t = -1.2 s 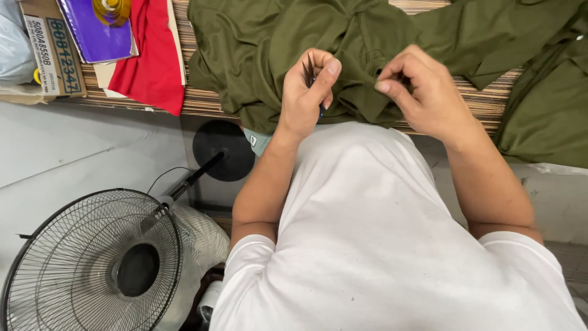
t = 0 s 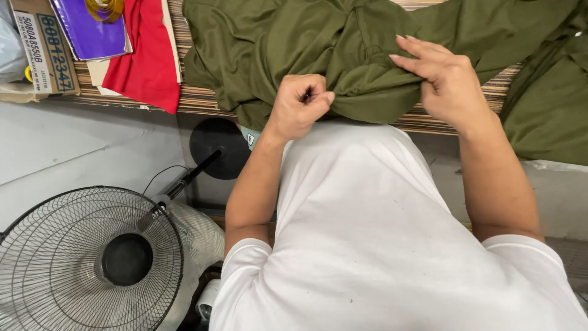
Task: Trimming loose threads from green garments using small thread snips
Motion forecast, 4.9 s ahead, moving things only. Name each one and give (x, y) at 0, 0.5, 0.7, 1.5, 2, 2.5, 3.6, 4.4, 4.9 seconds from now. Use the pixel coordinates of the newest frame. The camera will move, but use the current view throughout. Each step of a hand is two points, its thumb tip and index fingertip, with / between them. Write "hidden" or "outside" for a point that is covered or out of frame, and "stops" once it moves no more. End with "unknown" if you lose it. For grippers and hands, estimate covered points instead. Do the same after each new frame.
olive green garment: (314, 51) (316, 51) (311, 53) (313, 45) (303, 40) (277, 45) (252, 54) (261, 32) (288, 13)
small thread snips with blue handle: (307, 96) (308, 96) (301, 92) (323, 95) (321, 92) (315, 108) (291, 102) (278, 81) (268, 59)
left hand: (331, 94)/(304, 103) (341, 95)/(315, 109) (331, 94)/(306, 106) (349, 96)/(322, 105) (351, 92)/(324, 103) (344, 98)/(321, 113) (289, 54)/(311, 74) (283, 27)/(299, 55) (269, 1)/(287, 27)
right hand: (437, 78)/(394, 59) (347, 110)/(345, 88) (369, 99)/(369, 94) (446, 59)/(423, 53) (379, 97)/(371, 63) (350, 102)/(353, 105) (348, 106)/(336, 100) (362, 86)/(369, 64) (343, 66)/(347, 69)

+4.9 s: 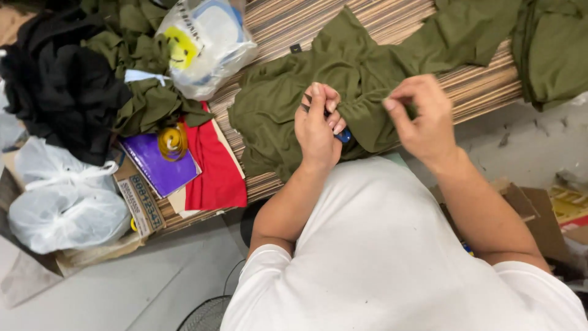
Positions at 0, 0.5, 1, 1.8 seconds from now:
olive green garment: (331, 85) (366, 84) (378, 89) (373, 97)
left hand: (315, 84)/(333, 94) (315, 82)/(329, 98) (321, 84)/(331, 101) (310, 95)/(324, 109)
right hand: (388, 98)/(393, 98) (384, 120)/(376, 119) (365, 133)/(365, 128) (359, 154)/(352, 152)

